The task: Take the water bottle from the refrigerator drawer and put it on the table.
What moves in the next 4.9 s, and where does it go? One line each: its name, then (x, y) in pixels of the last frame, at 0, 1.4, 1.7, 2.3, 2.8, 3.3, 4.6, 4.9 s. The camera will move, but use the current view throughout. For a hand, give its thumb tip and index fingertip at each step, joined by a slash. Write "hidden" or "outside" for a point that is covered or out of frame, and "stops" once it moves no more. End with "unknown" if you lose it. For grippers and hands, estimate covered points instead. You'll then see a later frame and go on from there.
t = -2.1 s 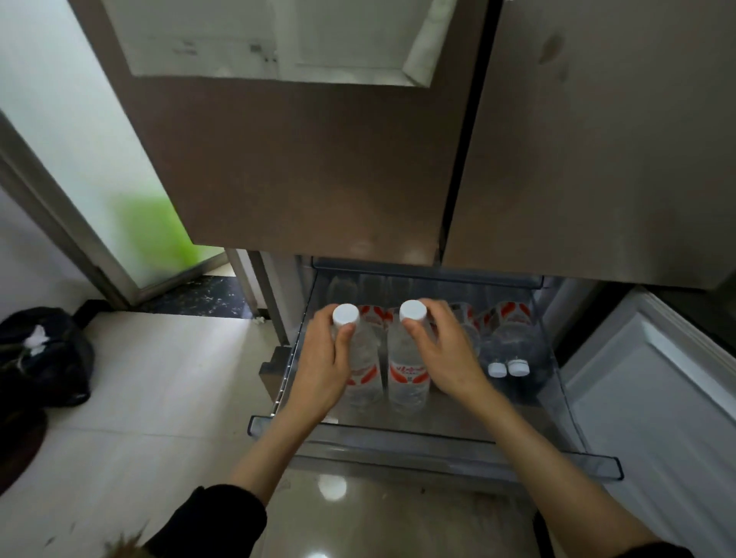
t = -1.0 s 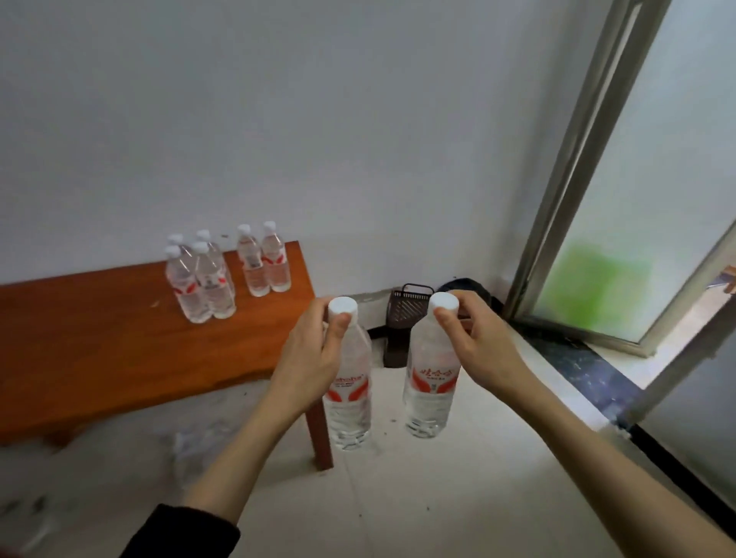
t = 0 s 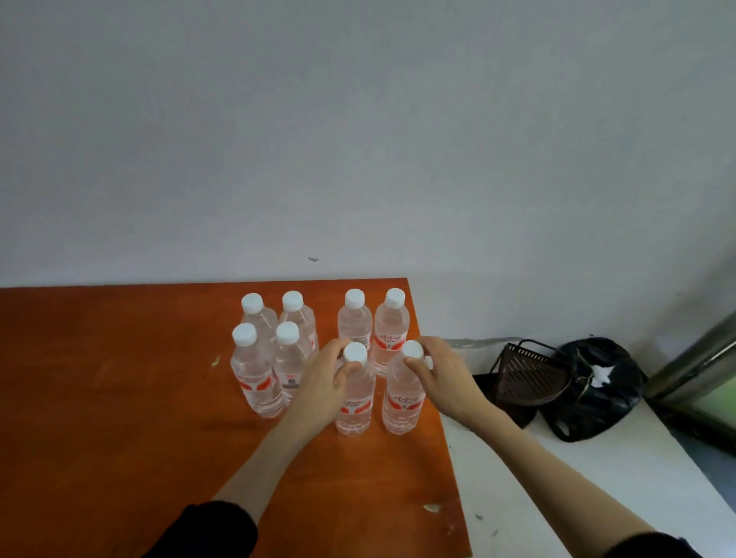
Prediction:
clear water bottle with red label: (355, 395) (351, 347) stops
clear water bottle with red label: (404, 392) (388, 349) stops
left hand: (360, 357)/(357, 337) (607, 332)/(629, 278) unknown
right hand: (403, 350)/(407, 336) (658, 401)/(720, 337) unknown

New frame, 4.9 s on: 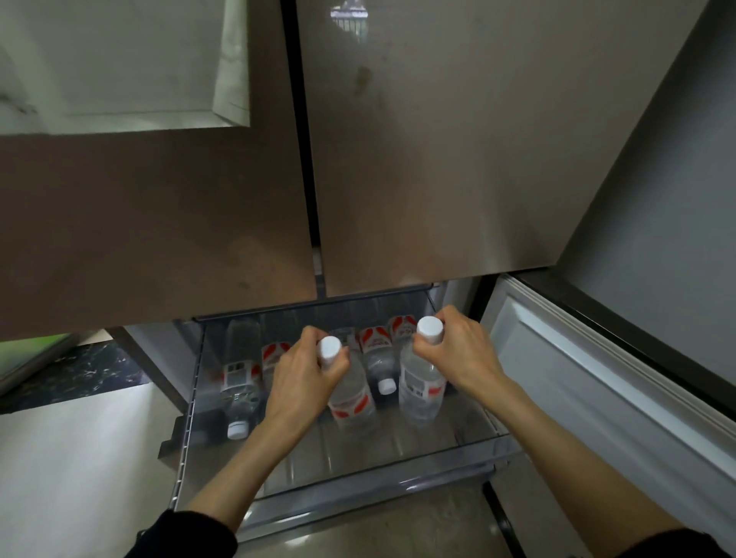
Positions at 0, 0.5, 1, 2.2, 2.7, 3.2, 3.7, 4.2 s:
clear water bottle with red label: (347, 387) (345, 407) (346, 416) hidden hidden hidden hidden hidden
clear water bottle with red label: (422, 375) (397, 399) (398, 408) hidden hidden hidden hidden hidden
left hand: (345, 345)/(328, 344) (361, 367)/(347, 355) (349, 383)/(343, 362) unknown
right hand: (413, 333)/(433, 325) (377, 365)/(400, 351) (387, 386)/(388, 362) unknown

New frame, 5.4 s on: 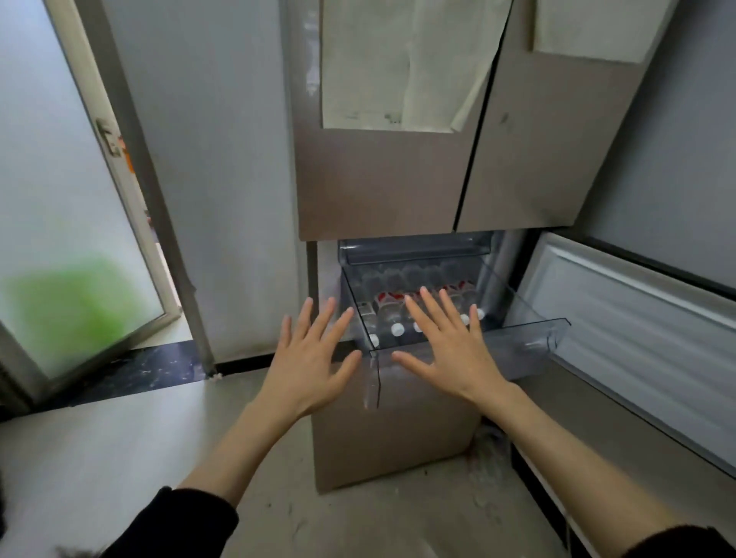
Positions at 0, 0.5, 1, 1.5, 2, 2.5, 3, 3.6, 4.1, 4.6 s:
clear water bottle with red label: (366, 312) (366, 312) (366, 312) (369, 311) (384, 286) (392, 307) (396, 308) (403, 264) (297, 358) hidden
clear water bottle with red label: (389, 306) (389, 306) (389, 306) (390, 306) (407, 292) (418, 303) (423, 307) (434, 257) (341, 315) hidden
left hand: (362, 346)/(350, 298) (400, 314)/(391, 294) (389, 340)/(363, 327) (391, 327)/(370, 332) (394, 275)/(378, 275) (400, 277)/(383, 275) (402, 285)/(395, 279) (390, 219)/(385, 222) (227, 280)/(212, 289) unknown
right hand: (398, 355)/(409, 289) (419, 312)/(420, 292) (398, 316)/(404, 327) (403, 327)/(405, 334) (426, 294)/(431, 289) (410, 268)/(422, 268) (421, 285)/(420, 275) (428, 216)/(428, 212) (296, 261)/(288, 257) unknown

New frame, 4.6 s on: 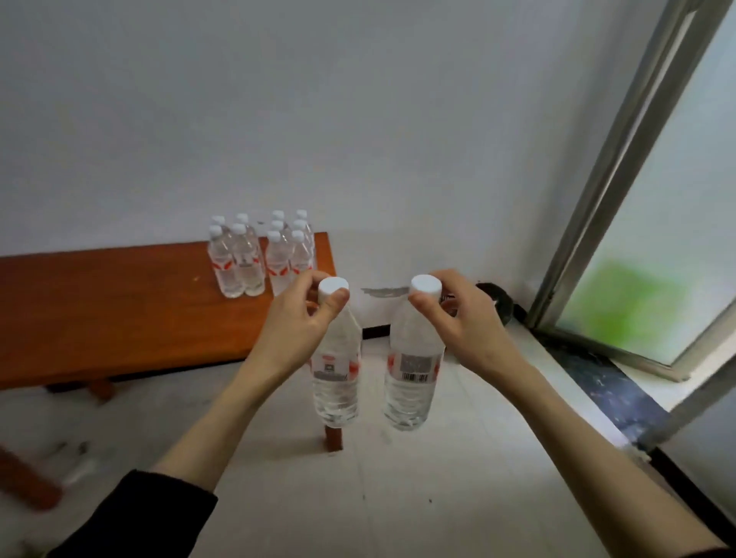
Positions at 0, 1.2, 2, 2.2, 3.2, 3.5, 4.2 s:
clear water bottle with red label: (336, 360) (211, 262) (215, 270) stops
clear water bottle with red label: (414, 359) (241, 272) stops
left hand: (347, 285)/(343, 280) (209, 236)/(208, 232) (217, 238)/(212, 231) (225, 205)/(224, 198) (702, 411)/outside outside outside
right hand: (410, 290)/(414, 282) (222, 239)/(231, 235) (222, 237)/(236, 228) (234, 206)/(248, 197) outside outside unknown

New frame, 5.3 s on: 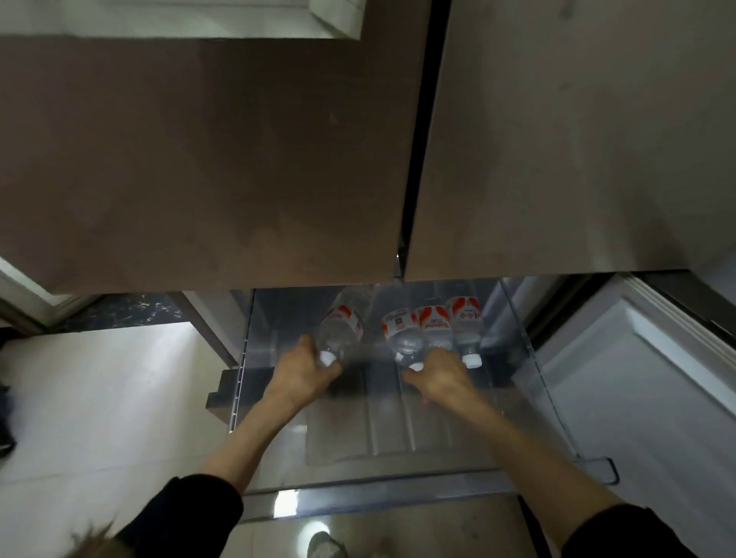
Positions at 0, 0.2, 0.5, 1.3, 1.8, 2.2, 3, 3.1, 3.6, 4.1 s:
clear water bottle with red label: (343, 323) (337, 332) (331, 379) outside hidden hidden hidden hidden hidden hidden
clear water bottle with red label: (401, 328) (405, 327) (388, 342) (41, 555) hidden hidden hidden hidden hidden hidden
left hand: (339, 361)/(317, 348) (335, 336)/(309, 331) (335, 338)/(313, 336) outside unknown
right hand: (405, 371)/(417, 372) (422, 351)/(438, 330) (396, 340)/(417, 324) outside unknown

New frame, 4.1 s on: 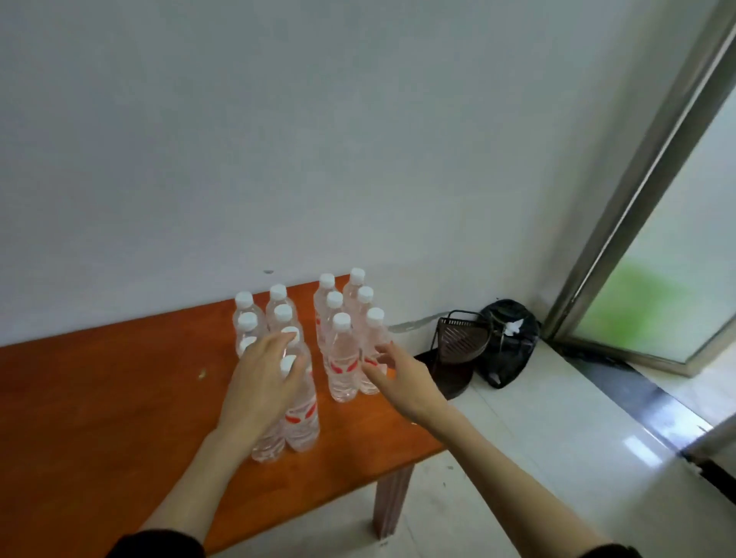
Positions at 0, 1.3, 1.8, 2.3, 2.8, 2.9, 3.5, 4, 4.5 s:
clear water bottle with red label: hidden hidden hidden hidden hidden hidden hidden outside (633, 413)
clear water bottle with red label: hidden hidden hidden hidden hidden hidden hidden outside (691, 391)

